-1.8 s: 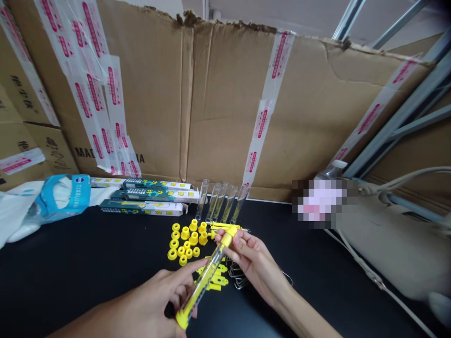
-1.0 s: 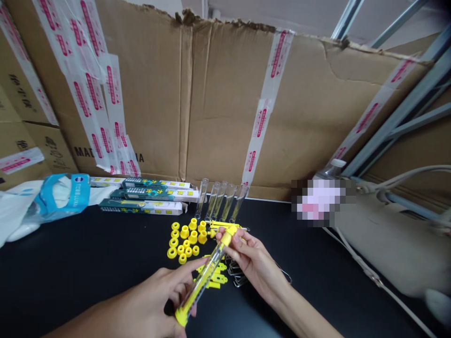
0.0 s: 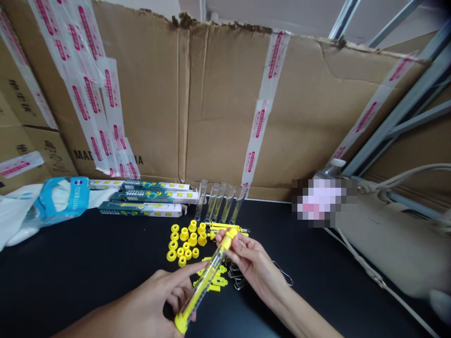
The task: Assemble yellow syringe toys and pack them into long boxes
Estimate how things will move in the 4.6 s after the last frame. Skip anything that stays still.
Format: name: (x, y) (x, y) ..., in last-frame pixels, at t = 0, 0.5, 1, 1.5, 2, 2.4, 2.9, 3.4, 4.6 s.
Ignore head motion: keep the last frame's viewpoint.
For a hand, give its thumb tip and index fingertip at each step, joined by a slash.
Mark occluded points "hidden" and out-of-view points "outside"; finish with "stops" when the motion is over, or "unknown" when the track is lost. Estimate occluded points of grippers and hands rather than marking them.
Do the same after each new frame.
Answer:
right hand: (231, 238)/(224, 233) (234, 237)/(228, 215) (233, 239)/(225, 216) (231, 236)/(223, 228) (231, 237)/(225, 228) (233, 236)/(225, 219) stops

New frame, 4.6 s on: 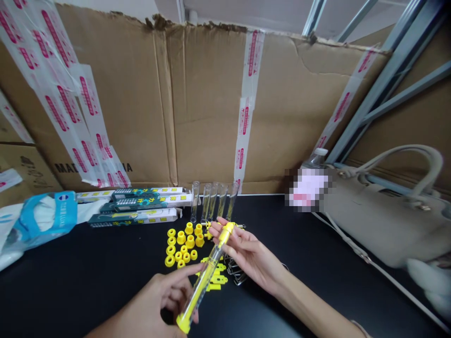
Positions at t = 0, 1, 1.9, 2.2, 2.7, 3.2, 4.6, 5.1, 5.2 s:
yellow and clear syringe toy: (207, 274) (207, 259) (186, 250) (186, 255) (179, 257) (184, 265) (211, 270) stops
left hand: outside/(207, 270) (193, 305)/(203, 256) (175, 249)/(176, 249) (168, 243)/(175, 243) (158, 226)/(167, 250) (165, 251)/(182, 258) (194, 326)/(208, 263) unknown
right hand: (229, 235)/(219, 221) (235, 226)/(226, 218) (222, 251)/(215, 237) (220, 261)/(210, 248) (221, 252)/(212, 244) (214, 254)/(212, 232) (235, 222)/(225, 215) stops

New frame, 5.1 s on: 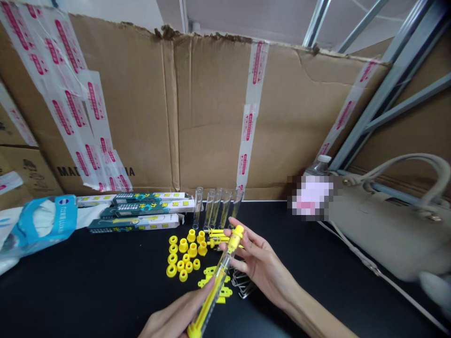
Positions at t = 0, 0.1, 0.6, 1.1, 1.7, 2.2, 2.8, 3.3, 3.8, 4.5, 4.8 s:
yellow and clear syringe toy: (217, 281) (217, 280) (212, 263) (199, 256) (196, 257) (196, 259) (172, 258) (165, 264) (163, 273) (165, 293) (161, 291)
metal wire handle: hidden hidden hidden hidden hidden hidden hidden (245, 273) (240, 263) hidden hidden
right hand: (241, 233)/(231, 219) (242, 234)/(231, 221) (244, 231)/(235, 225) (234, 245)/(228, 225) (224, 262)/(219, 248) (224, 266)/(219, 250) (238, 259)/(240, 257) (241, 272)/(241, 275) (238, 248)/(238, 256) (217, 285)/(203, 273) (217, 289)/(203, 271)

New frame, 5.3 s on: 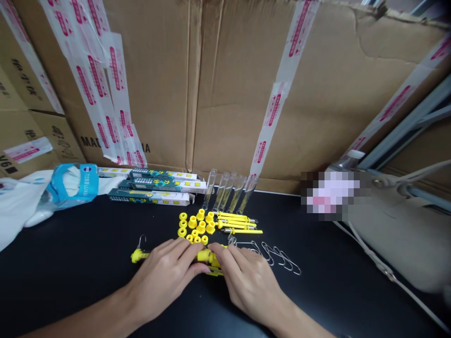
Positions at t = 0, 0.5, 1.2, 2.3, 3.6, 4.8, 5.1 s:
yellow and clear syringe toy: (173, 255) (172, 258) (172, 263) (174, 267) (172, 263) (167, 270) (167, 273)
left hand: (208, 265)/(205, 254) (212, 269)/(207, 252) (210, 264)/(203, 262) (213, 271)/(209, 261) (198, 261)/(204, 255) (190, 270)/(199, 262) (194, 265)/(201, 261)
right hand: (223, 259)/(210, 248) (223, 262)/(211, 249) (220, 261)/(211, 257) (227, 256)/(220, 273) (213, 269)/(205, 262) (206, 272)/(202, 262) (207, 269)/(201, 261)

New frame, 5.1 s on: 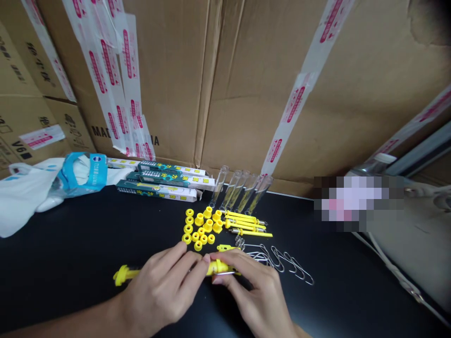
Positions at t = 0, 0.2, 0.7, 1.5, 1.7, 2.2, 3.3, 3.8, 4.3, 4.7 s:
yellow and clear syringe toy: (173, 271) (172, 268) (180, 274) (181, 276) (179, 281) (180, 269) (194, 252) (212, 241) (211, 239) (226, 230)
metal wire handle: (227, 272) (225, 267) (232, 256) (227, 252) (227, 255) (220, 248) hidden hidden hidden hidden
left hand: (201, 266)/(209, 261) (202, 262)/(207, 261) (211, 273)/(212, 267) (217, 284)/(225, 268) (214, 275)/(223, 265) (215, 265)/(218, 258) (221, 276)/(213, 247) (204, 253)/(189, 249) (199, 252)/(183, 249) (199, 241)/(185, 243)
right hand: (214, 271)/(208, 262) (213, 268)/(207, 257) (226, 251)/(235, 248) (227, 241)/(223, 267) (231, 263)/(221, 260) (231, 245)/(220, 252) (222, 265)/(216, 249) (232, 252)/(232, 230) (240, 250)/(237, 229) (264, 237)/(259, 217)

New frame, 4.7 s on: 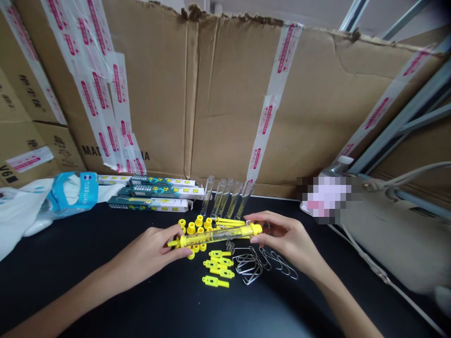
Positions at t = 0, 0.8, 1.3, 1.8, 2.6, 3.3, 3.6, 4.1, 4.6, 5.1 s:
yellow and clear syringe toy: (216, 236) (220, 235) (230, 237) (248, 226) (257, 222) (283, 213) (280, 214) (283, 216) (281, 219) (271, 218)
metal wire handle: hidden hidden (250, 231) (269, 222) (280, 219) (308, 217) (304, 218) (309, 223) (307, 227) (292, 221)
long teal and white box: (164, 182) (164, 182) (164, 182) (164, 182) (146, 181) (181, 218) (185, 225) (190, 228) (187, 221) (190, 224)
left hand: (191, 249)/(179, 253) (203, 261)/(204, 253) (208, 266)/(210, 253) (171, 207)/(175, 199) (124, 185)/(127, 180) (158, 223)/(168, 208) (157, 222)/(170, 210) (164, 229)/(174, 215) (164, 227)/(171, 212) (166, 229)/(174, 215)
right hand: (248, 239)/(243, 221) (247, 223)/(229, 213) (234, 234)/(229, 226) (250, 224)/(246, 214) (261, 220)/(256, 215) (286, 210)/(283, 205) (282, 211)/(279, 207) (284, 215)/(283, 209) (281, 218)/(282, 212) (278, 214)/(272, 210)

